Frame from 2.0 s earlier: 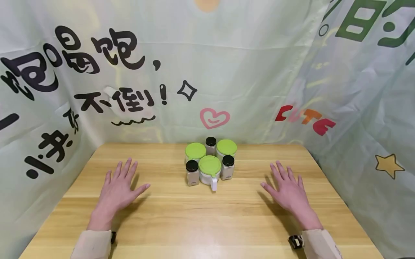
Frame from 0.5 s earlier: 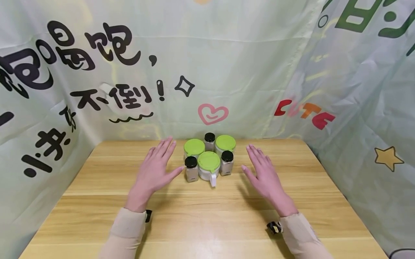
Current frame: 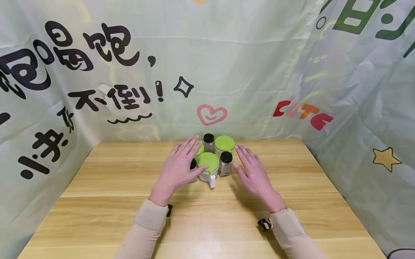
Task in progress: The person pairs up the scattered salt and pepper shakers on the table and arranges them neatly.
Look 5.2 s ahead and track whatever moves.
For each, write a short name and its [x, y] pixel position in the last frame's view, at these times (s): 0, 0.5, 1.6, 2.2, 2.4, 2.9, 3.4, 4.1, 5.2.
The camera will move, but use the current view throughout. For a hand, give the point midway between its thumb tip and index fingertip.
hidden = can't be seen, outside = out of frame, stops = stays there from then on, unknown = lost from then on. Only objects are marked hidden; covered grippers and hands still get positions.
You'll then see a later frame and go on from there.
white seasoning pot with green lid: [209, 166] [209, 166] [206, 163] [207, 164] [209, 166] [216, 170] [222, 174] [237, 181] [255, 196]
glass shaker with black cap: [226, 164] [226, 164] [224, 164] [226, 165] [228, 166] [235, 169] [242, 174] [254, 180] [274, 195]
left hand: [207, 154] [219, 161] [221, 172] [222, 173] [224, 174] unknown

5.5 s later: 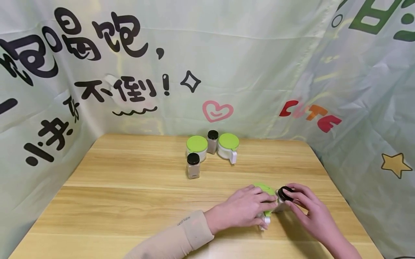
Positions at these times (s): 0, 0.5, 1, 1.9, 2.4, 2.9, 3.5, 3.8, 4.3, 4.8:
glass shaker with black cap: [283, 199] [288, 201] [289, 201] [286, 209] stops
glass shaker with black cap: [193, 166] [193, 166] [193, 166] [193, 166] [193, 166] [193, 166] [193, 166] [193, 166] [194, 165] [202, 165]
left hand: [277, 218] [282, 221] [282, 215] [241, 165] [214, 144] [198, 134] [197, 140] [197, 143] stops
right hand: [290, 200] [294, 202] [294, 195] [264, 162] [235, 149] [213, 142] [197, 156] [194, 160] [196, 160] [205, 160]

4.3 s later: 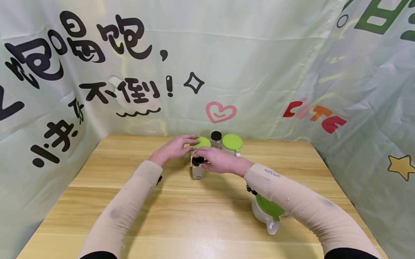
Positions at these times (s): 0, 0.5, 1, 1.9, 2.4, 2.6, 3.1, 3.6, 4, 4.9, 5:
white seasoning pot with green lid: [201, 147] [199, 150] [198, 155] [200, 164] [203, 169] [206, 171] [209, 177] [210, 184] [209, 189] [207, 204] [207, 207]
glass shaker with black cap: [198, 167] [206, 167] [212, 166] [219, 168] [224, 169] [225, 171] [229, 177] [231, 183] [229, 190] [228, 203] [229, 206]
left hand: [201, 145] [201, 146] [199, 151] [201, 161] [205, 166] [207, 169] [210, 175] [211, 182] [210, 189] [208, 207] [208, 209]
right hand: [200, 162] [208, 161] [216, 161] [225, 161] [230, 163] [232, 165] [234, 171] [235, 177] [233, 183] [233, 198] [233, 200]

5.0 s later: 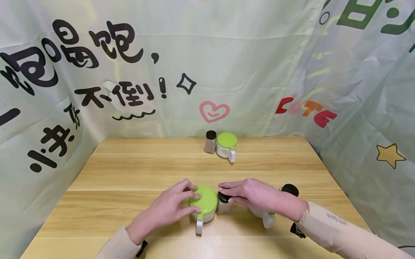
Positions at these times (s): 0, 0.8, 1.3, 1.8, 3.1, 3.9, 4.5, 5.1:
white seasoning pot with green lid: [226, 145] [226, 145] [226, 145] [226, 145] [221, 150] [218, 152] [212, 154] [199, 154]
left hand: [204, 206] [204, 181] [219, 155] [228, 156] [223, 160] [224, 159] [219, 161] [205, 159]
right hand: [227, 195] [233, 175] [238, 139] [227, 128] [215, 135] stops

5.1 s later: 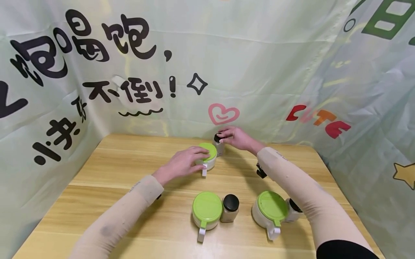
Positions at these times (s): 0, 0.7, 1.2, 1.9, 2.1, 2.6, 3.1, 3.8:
white seasoning pot with green lid: [206, 157] [190, 158] [181, 163] [168, 175] [166, 179] [158, 190] [154, 197] [153, 201]
glass shaker with black cap: [219, 145] [210, 154] [202, 162] [190, 177] [186, 181] [178, 194] [175, 202] [172, 207]
left hand: [211, 163] [195, 165] [184, 171] [169, 185] [165, 190] [156, 204] [153, 212] [149, 218]
right hand: [222, 139] [214, 147] [205, 156] [194, 170] [189, 175] [180, 189] [178, 197] [174, 201]

